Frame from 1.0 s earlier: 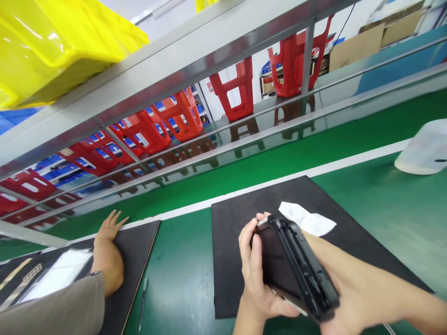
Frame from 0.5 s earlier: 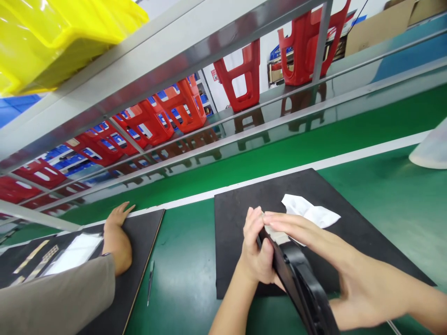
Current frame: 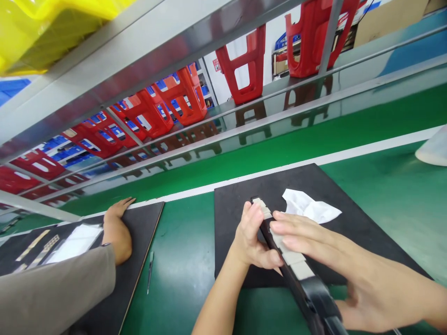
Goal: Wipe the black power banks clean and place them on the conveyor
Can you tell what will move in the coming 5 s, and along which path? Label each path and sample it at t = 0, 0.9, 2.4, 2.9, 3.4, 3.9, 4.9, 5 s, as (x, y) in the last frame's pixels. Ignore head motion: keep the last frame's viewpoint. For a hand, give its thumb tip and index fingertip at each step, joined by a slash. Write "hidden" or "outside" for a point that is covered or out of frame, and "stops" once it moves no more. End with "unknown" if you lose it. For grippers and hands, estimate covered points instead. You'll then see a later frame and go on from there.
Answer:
black power bank with white trim: (295, 268) (304, 250) (269, 225) (277, 247) (270, 231) (247, 214) stops
white wiping cloth: (311, 207) (311, 207) (299, 212) (256, 202) (283, 202) (282, 255) (308, 228) (324, 223)
left hand: (284, 263)/(258, 212) (317, 290)/(271, 215) (292, 253)/(250, 210) (300, 232)/(274, 206) (282, 222)/(266, 207) (243, 198)/(254, 206) (213, 202)/(257, 181) (214, 200)/(258, 177)
right hand: (313, 287)/(279, 245) (308, 287)/(281, 200) (296, 216)/(288, 212) (278, 206)/(263, 211) (300, 199)/(287, 207) (298, 255)/(285, 274) (294, 217)/(287, 223) (293, 217)/(274, 223)

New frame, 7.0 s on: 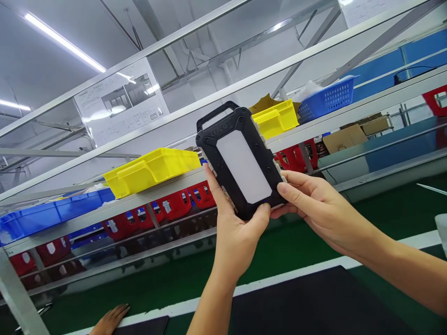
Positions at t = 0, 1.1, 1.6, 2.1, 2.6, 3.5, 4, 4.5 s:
black power bank with white trim: (241, 163) (207, 101) (190, 6) outside outside outside outside outside
left hand: (265, 199)/(204, 163) (248, 152)/(163, 106) (230, 81)/(142, 11) (226, 31)/outside (239, 4)/outside (221, 46)/outside (220, 56)/outside (225, 48)/outside
right hand: (271, 184)/(254, 176) (234, 119)/(234, 139) (225, 50)/(219, 64) outside/(219, 7) outside (217, 10)/(217, 27) (219, 19)/(220, 36) (210, 36)/(211, 20)

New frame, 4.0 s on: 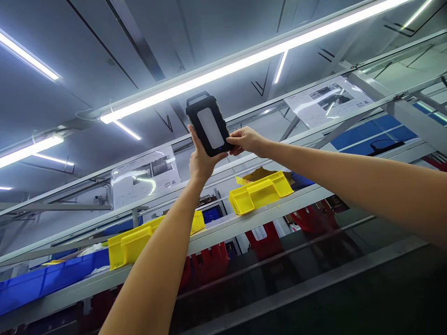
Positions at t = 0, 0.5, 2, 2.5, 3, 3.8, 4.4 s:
black power bank with white trim: (209, 126) (206, 127) (219, 184) (225, 207) (222, 195) (190, 135) (183, 134)
left hand: (223, 155)/(188, 126) (226, 153)/(184, 132) (220, 207)/(200, 168) (224, 225)/(204, 189) (219, 213)/(202, 175) (195, 155)/(171, 115) (186, 153)/(166, 115)
right hand: (222, 140)/(223, 145) (215, 150)/(216, 140) unknown

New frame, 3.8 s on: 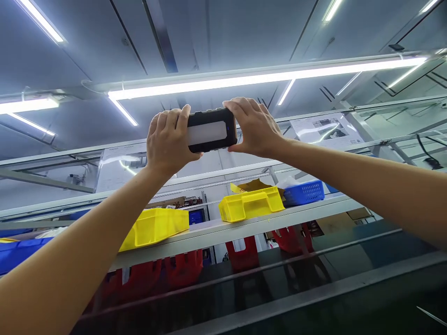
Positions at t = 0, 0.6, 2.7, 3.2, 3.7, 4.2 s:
black power bank with white trim: (204, 131) (196, 128) outside outside outside outside
left hand: (203, 151)/(190, 106) (194, 148)/(184, 106) outside outside unknown
right hand: (229, 150)/(224, 105) (220, 143)/(215, 104) unknown

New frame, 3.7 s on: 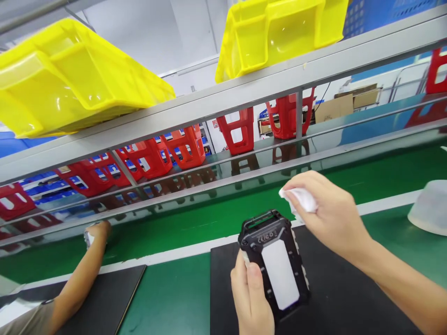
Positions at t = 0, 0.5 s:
white wiping cloth: (300, 201) (316, 226)
right hand: (289, 201)/(282, 205) (300, 213)/(296, 216)

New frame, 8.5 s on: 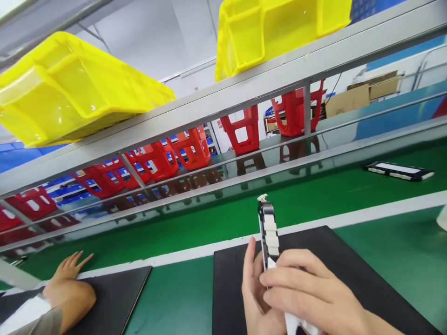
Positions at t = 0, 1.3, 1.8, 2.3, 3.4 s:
black power bank with white trim: (271, 249) (253, 268) (248, 273) (243, 279) (241, 271)
white wiping cloth: (293, 316) outside outside outside outside
left hand: (292, 285)/(257, 237) (222, 283)/(249, 246) unknown
right hand: (288, 301)/(268, 304) outside (262, 313)/(252, 301) (280, 304)/(278, 317) outside

